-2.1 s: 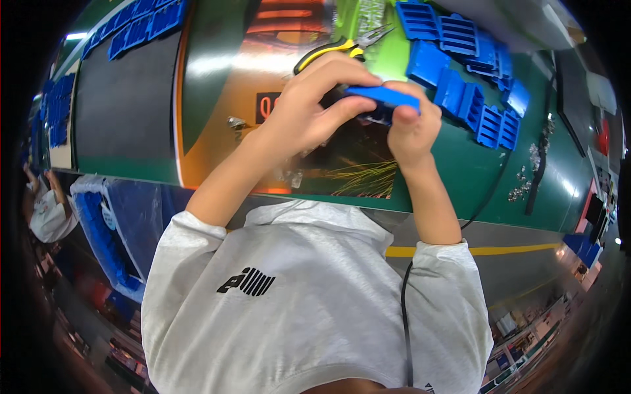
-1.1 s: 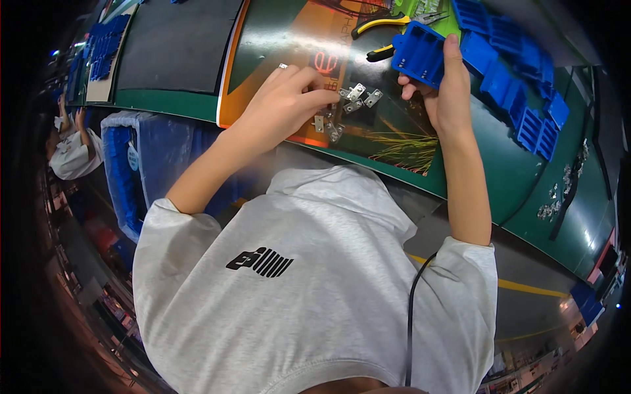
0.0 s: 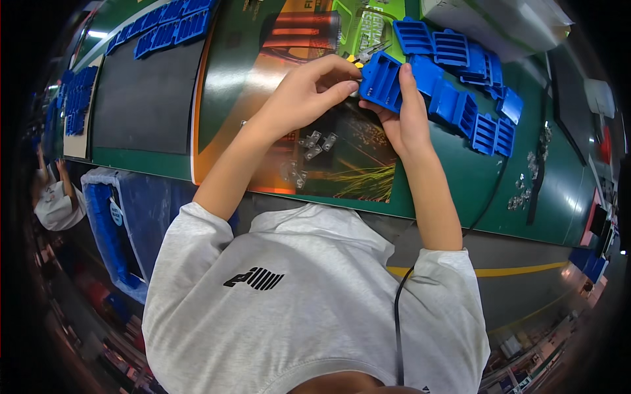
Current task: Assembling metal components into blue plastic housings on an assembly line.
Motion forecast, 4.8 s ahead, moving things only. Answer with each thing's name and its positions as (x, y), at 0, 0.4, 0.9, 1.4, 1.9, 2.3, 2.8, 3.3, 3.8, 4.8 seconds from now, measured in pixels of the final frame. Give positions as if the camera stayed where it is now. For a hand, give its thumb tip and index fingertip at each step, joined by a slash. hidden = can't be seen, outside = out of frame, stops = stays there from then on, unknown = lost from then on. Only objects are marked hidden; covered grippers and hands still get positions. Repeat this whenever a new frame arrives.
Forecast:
blue plastic battery housing: (383, 82) (369, 88) (363, 98) (362, 98) (372, 96) (380, 106) (374, 96) (348, 143) stops
small metal contact plate: (332, 59) (340, 55) (354, 75) (359, 79) hidden hidden hidden hidden hidden hidden
tangled metal spring contacts: (244, 123) (244, 123) (244, 123) (244, 123) (244, 123) (244, 123) (249, 122) (253, 120) (386, 92) (380, 96)
left hand: (356, 86)/(354, 77) (331, 60)/(332, 53) (343, 73)/(344, 65) (347, 77)/(349, 71) (354, 86)/(356, 77) (360, 101)/(360, 83) (318, 79)/(323, 65) (257, 132)/(257, 125) (365, 74)/(367, 76) (365, 90)/(367, 85)
right hand: (413, 64)/(376, 67) (395, 68)/(366, 78) (379, 76)/(357, 89) (375, 80)/(356, 90) (366, 93)/(369, 83) (358, 108)/(376, 95) (380, 82)/(380, 80) (357, 96)/(363, 83) (366, 88)/(370, 75) (390, 84)/(381, 79)

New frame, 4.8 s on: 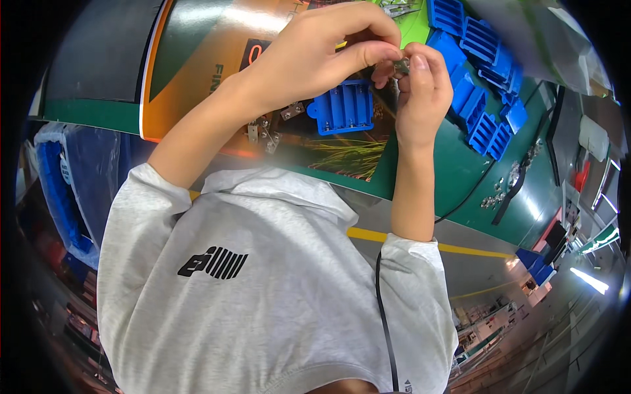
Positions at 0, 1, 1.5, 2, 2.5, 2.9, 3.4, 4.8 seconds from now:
tangled metal spring contacts: (401, 66) (413, 66) (413, 74) (407, 81) (414, 83) (407, 64) (395, 66) (390, 65)
left hand: (397, 56)/(400, 52) (403, 68)/(406, 66) (394, 65)/(401, 64) (393, 66)/(395, 70) (396, 62)/(415, 54) (398, 48)/(410, 38) (392, 64)/(378, 79) (388, 55)/(389, 53)
right hand: (416, 56)/(405, 46) (433, 56)/(406, 46) (432, 61)/(403, 79) (417, 67)/(395, 89) (425, 66)/(387, 79) (420, 64)/(398, 73) (400, 61)/(399, 71) (392, 58)/(393, 92)

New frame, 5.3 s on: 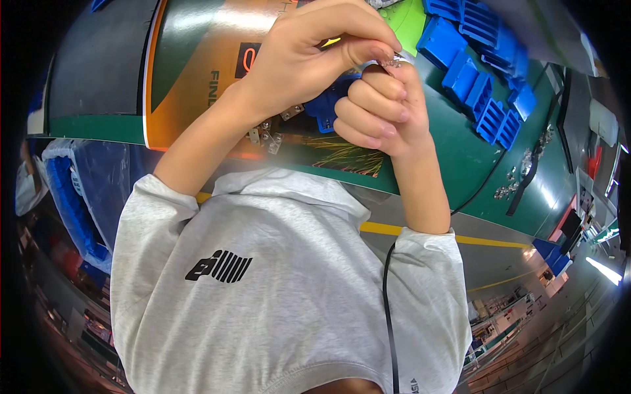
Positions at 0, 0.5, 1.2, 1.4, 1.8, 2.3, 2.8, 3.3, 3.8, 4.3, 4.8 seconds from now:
tangled metal spring contacts: (393, 60) (396, 55) (397, 48) (398, 38) (413, 49) (400, 46) (389, 52) (400, 48) (386, 32) (379, 36) (388, 33)
left hand: (376, 55)/(383, 48) (384, 46)/(393, 38) (384, 33)/(372, 57) (390, 26)/(408, 9) (389, 52)/(413, 41) (384, 48)/(384, 41) (386, 33)/(377, 65) (376, 16)/(399, 2) (383, 29)/(383, 26) (375, 26)/(373, 36) (362, 8)/(357, 20)
right hand: (391, 53)/(408, 97) (414, 42)/(399, 82) (416, 50)/(402, 69) (420, 43)/(408, 71) (421, 47)/(436, 83) (425, 44)/(386, 62) (422, 50)/(377, 57) (427, 40)/(401, 63) (410, 40)/(381, 61) (386, 48)/(363, 61) (410, 48)/(375, 59)

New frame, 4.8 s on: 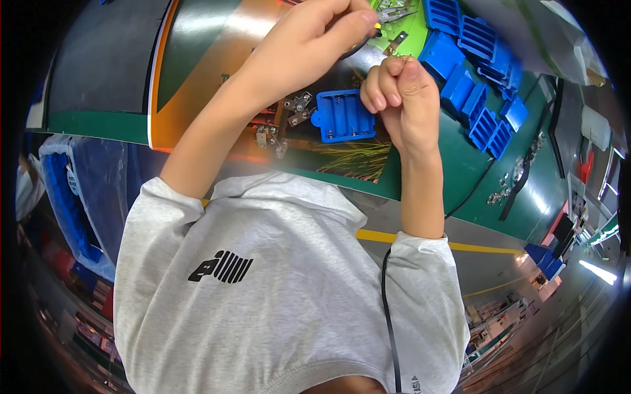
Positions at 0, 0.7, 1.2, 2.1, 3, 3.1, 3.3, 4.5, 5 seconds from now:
tangled metal spring contacts: (396, 47) (403, 62) (382, 50) (412, 66) (404, 64) (400, 64) (397, 67) (411, 62) (399, 73)
left hand: (376, 23)/(370, 34) (400, 43)/(379, 67) (382, 30)/(362, 51) (388, 50)/(417, 57) (394, 35)/(397, 44) (400, 44)/(405, 49) (390, 55)/(401, 48) (392, 57)/(386, 68) (392, 56)/(386, 67)
right hand: (416, 63)/(383, 71) (426, 70)/(396, 84) (386, 70)/(372, 66) (423, 58)/(422, 81) (423, 68)/(400, 89) (424, 67)/(400, 89) (422, 66)/(399, 86) (423, 63)/(403, 71) (412, 76)/(390, 99)

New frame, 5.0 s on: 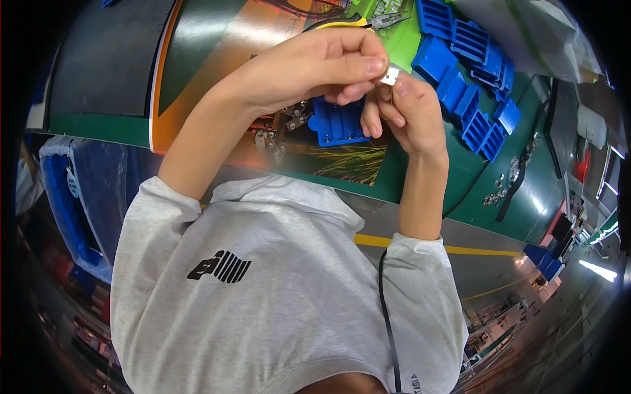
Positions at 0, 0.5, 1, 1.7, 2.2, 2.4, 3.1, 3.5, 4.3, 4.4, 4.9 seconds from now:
tangled metal spring contacts: (389, 78) (379, 70) (384, 72) (399, 82) (402, 83) (398, 79) (400, 83) (388, 69) hidden hidden hidden
left hand: (381, 61)/(377, 72) (375, 53)/(365, 64) (376, 62)/(368, 72) (379, 68)/(386, 75) (383, 71)/(388, 79) (382, 65)/(388, 70) (382, 69)/(388, 75) (382, 61)/(378, 65) unknown
right hand: (401, 80)/(382, 103) (391, 84)/(371, 97) (409, 87)/(388, 105) (431, 89)/(395, 104) (433, 96)/(398, 98) (426, 96)/(394, 101) (429, 90)/(399, 108) (423, 70)/(397, 91) (389, 56)/(365, 54) (377, 51)/(353, 51) (386, 44)/(365, 41)

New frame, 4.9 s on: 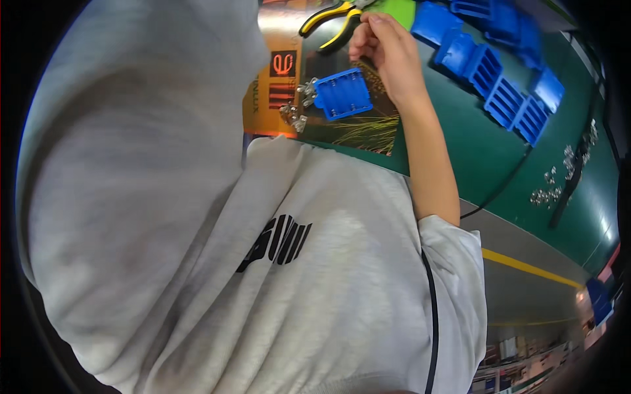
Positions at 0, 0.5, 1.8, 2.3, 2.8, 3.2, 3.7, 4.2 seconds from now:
blue plastic battery housing: (343, 95) (340, 96) (364, 79) (344, 34) (325, 25) (291, 43) (154, 39) (160, 25)
left hand: outside (272, 33)/(268, 21) (273, 86)/(283, 77) (277, 94)/(278, 89) (284, 94)/(285, 90) (292, 59)/(290, 38) (143, 47)/(144, 48) (152, 30)/(152, 37)
right hand: (377, 22)/(361, 22) (349, 102)/(348, 66) (394, 81)/(403, 88) (401, 39)/(380, 40) (389, 32)/(379, 34) (350, 48)/(343, 39) (388, 53)/(372, 53) (388, 55)/(369, 54)

